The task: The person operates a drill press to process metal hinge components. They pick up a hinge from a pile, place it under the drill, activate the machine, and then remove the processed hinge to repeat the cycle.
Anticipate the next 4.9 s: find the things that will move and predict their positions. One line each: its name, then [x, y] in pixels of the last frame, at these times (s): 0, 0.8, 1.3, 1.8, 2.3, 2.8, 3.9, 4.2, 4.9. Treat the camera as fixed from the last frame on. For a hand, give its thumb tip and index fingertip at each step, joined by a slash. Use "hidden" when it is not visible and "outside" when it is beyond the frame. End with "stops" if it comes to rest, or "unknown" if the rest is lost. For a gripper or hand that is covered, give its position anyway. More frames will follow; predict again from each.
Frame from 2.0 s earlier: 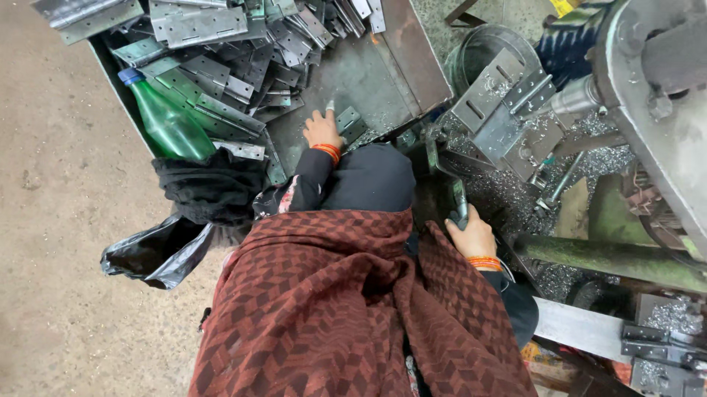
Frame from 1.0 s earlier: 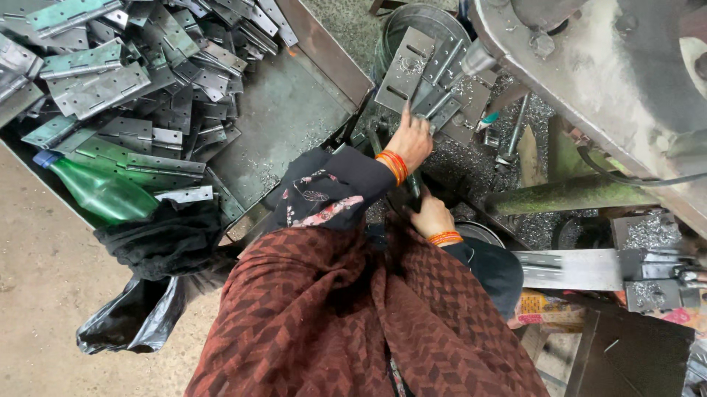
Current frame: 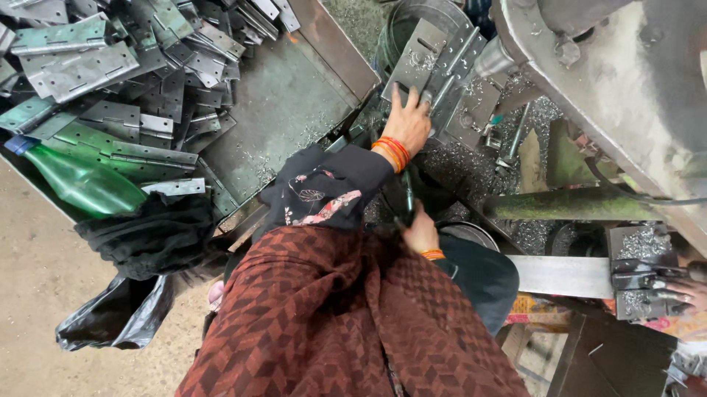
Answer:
steel butt hinge: [441, 97] [442, 79] [446, 77] [457, 66] [443, 67] [435, 105] [436, 107] [434, 103] [440, 90]
left hand: [425, 123]/[421, 115] [427, 109]/[424, 106] [433, 113]/[427, 108] [437, 97]/[433, 93] [424, 110]/[421, 102] [418, 137]/[414, 126] [421, 127]/[423, 103] [417, 127]/[419, 119] [427, 119]/[422, 116]
right hand: [399, 216]/[416, 194] [407, 207]/[423, 189] [393, 219]/[411, 200] [395, 217]/[414, 197] [405, 210]/[420, 192] [408, 205]/[424, 185] [431, 154]/[436, 135] [424, 178]/[435, 156] [410, 209]/[427, 185]

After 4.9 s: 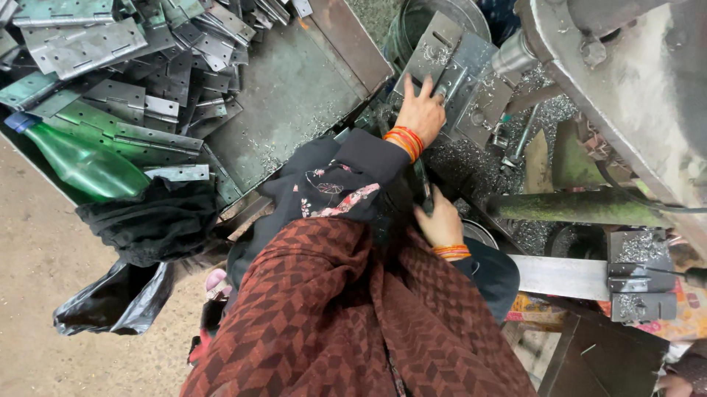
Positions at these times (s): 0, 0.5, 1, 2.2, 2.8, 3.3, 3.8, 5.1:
bent metal drill press lever: [423, 182] [413, 190] [422, 181] [416, 194] [406, 173] [410, 170] [410, 168] [413, 162]
steel butt hinge: [454, 88] [459, 86] [462, 76] [483, 57] [472, 53] stops
left hand: [439, 117]/[433, 113] [439, 110]/[437, 104] [443, 114]/[438, 111] [459, 103]/[455, 92] [318, 84]/[328, 46] unknown
right hand: [416, 207]/[433, 184] [400, 219]/[424, 194] [410, 209]/[430, 186] [406, 215]/[425, 198] [408, 209]/[422, 190] [412, 209]/[425, 189] [408, 206]/[423, 188] [410, 201]/[425, 180]

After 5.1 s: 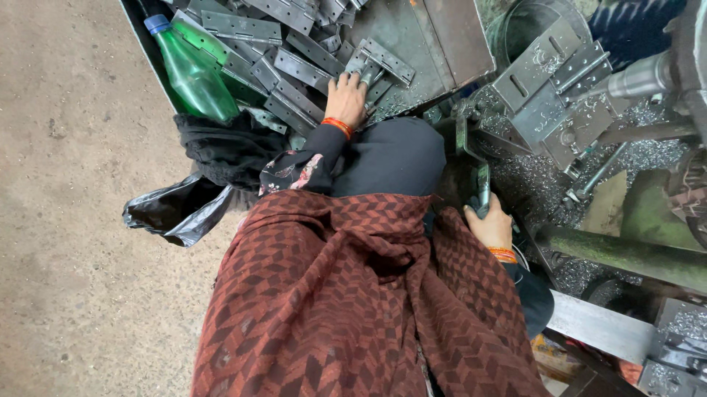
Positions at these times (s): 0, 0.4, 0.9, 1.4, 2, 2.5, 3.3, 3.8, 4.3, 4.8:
bent metal drill press lever: [483, 169] [483, 170] [483, 172] [484, 171] [490, 182] [493, 188] [487, 189] [486, 189] [469, 193] [476, 195]
steel butt hinge: [384, 63] [385, 65] [397, 74] [391, 66] [548, 110] [545, 118] [548, 113] [550, 113] [555, 99] [570, 98]
left hand: [363, 103]/[362, 85] [369, 96]/[369, 82] [394, 62]/[394, 63] [389, 69]/[401, 60] [523, 151]/[529, 129] [502, 149]/[525, 145] [504, 142]/[531, 142] [517, 133]/[514, 128] [523, 128]/[520, 122] [537, 122]/[534, 120]
right hand: [466, 207]/[487, 191] [466, 208]/[486, 193] [465, 210]/[487, 194] [464, 210]/[487, 194] [467, 211]/[490, 195] [471, 211]/[497, 198] [464, 215]/[490, 202] [464, 214]/[487, 199] [444, 219]/[468, 208] [451, 220]/[478, 204]

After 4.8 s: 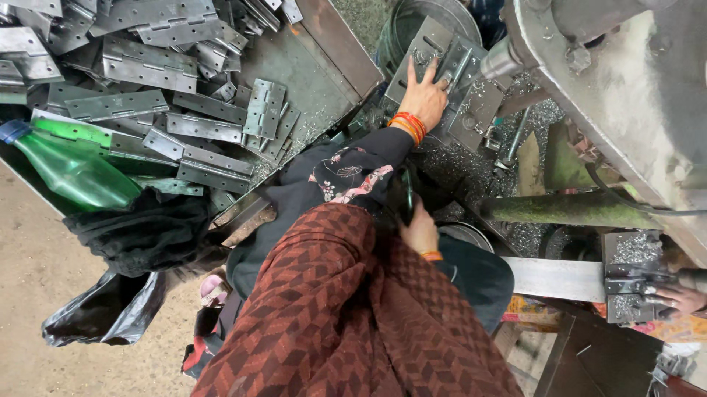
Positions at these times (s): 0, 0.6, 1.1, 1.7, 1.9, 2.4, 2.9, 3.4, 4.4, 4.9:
bent metal drill press lever: [408, 187] [411, 184] [400, 185] [415, 180] [417, 181] [417, 177] [418, 180] [418, 180] [408, 184] [409, 179]
steel butt hinge: [458, 72] [451, 69] [459, 59] [440, 101] [444, 101] [442, 119] [479, 122] [439, 100] [431, 89] [436, 87]
left hand: [439, 102]/[436, 100] [434, 103]/[429, 97] [434, 93]/[434, 82] [416, 142]/[412, 133] [421, 129]/[419, 116] [430, 136]/[437, 126] [454, 106]/[456, 86] [417, 135]/[421, 114] [413, 112]/[409, 108] [423, 113]/[415, 109]
right hand: [397, 216]/[416, 192] [406, 210]/[422, 189] [388, 214]/[409, 194] [406, 204]/[424, 182] [406, 205]/[424, 185] [421, 192]/[435, 173] [484, 147]/[494, 142] [428, 165]/[441, 140] [398, 218]/[419, 196] [401, 211]/[419, 193]

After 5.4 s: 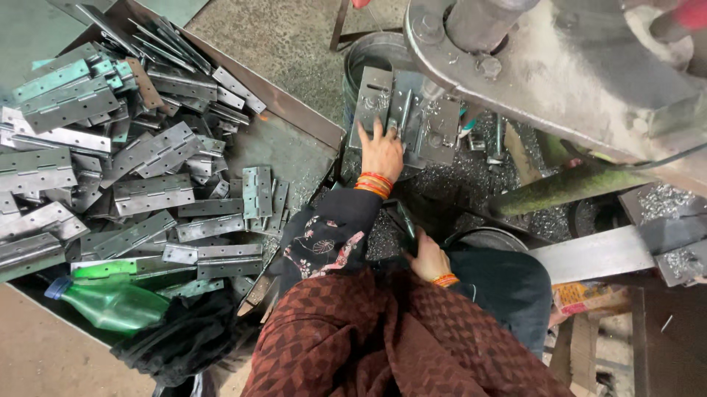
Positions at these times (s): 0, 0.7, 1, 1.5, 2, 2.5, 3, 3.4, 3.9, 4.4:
bent metal drill press lever: [405, 217] [402, 217] [410, 211] [401, 215] [397, 203] [397, 203] [399, 204] [397, 203] [405, 210] [401, 217]
steel butt hinge: [407, 116] [407, 104] [409, 100] [405, 87] stops
steel butt hinge: [257, 193] [257, 193] [257, 193] [257, 193] [252, 190] [253, 192] [275, 188] [284, 153] [398, 138] [401, 128]
left hand: [400, 140]/[395, 138] [400, 143]/[396, 136] [402, 132]/[396, 126] [395, 136]/[389, 124] [268, 199]/[258, 196] [266, 203]/[252, 186] [274, 197]/[256, 183] [289, 163]/[271, 140] [401, 181]/[403, 162] [401, 162]/[402, 155]
right hand: [406, 248]/[418, 220] [402, 249]/[415, 222] [412, 239]/[423, 214] [402, 246]/[416, 222] [406, 234]/[415, 213] [405, 236]/[415, 212] [405, 237]/[416, 210] [403, 237]/[415, 207] [404, 235]/[417, 208] [400, 250]/[412, 220]

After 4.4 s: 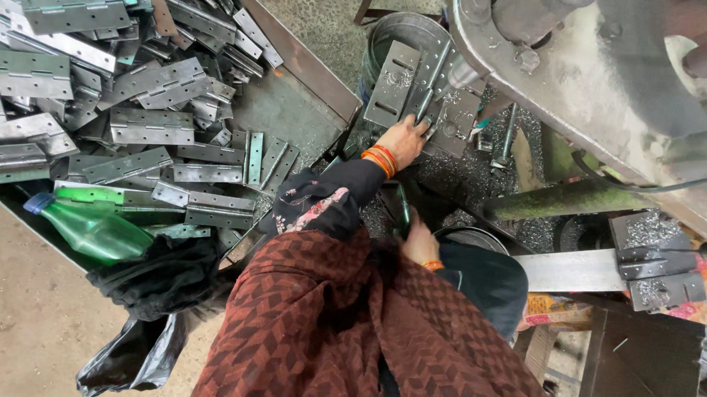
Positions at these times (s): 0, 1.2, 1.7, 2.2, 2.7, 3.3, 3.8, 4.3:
bent metal drill press lever: [402, 201] [405, 194] [396, 202] [411, 189] [401, 198] [412, 190] stops
steel butt hinge: [425, 109] [424, 96] [424, 91] [424, 81] [429, 71] [419, 114] [415, 122] [429, 128]
left hand: [414, 146]/[417, 140] [414, 124]/[409, 119] [419, 117]/[414, 114] [420, 114]/[413, 108] [420, 107]/[416, 97] [410, 155]/[402, 152] [405, 150]/[401, 143] [398, 120]/[391, 115]
right hand: [394, 233]/[412, 206] [402, 227]/[419, 200] [391, 235]/[410, 212] [407, 213]/[421, 188] [396, 233]/[413, 208] [408, 212]/[422, 194] [408, 211]/[423, 192] [442, 168]/[452, 153]

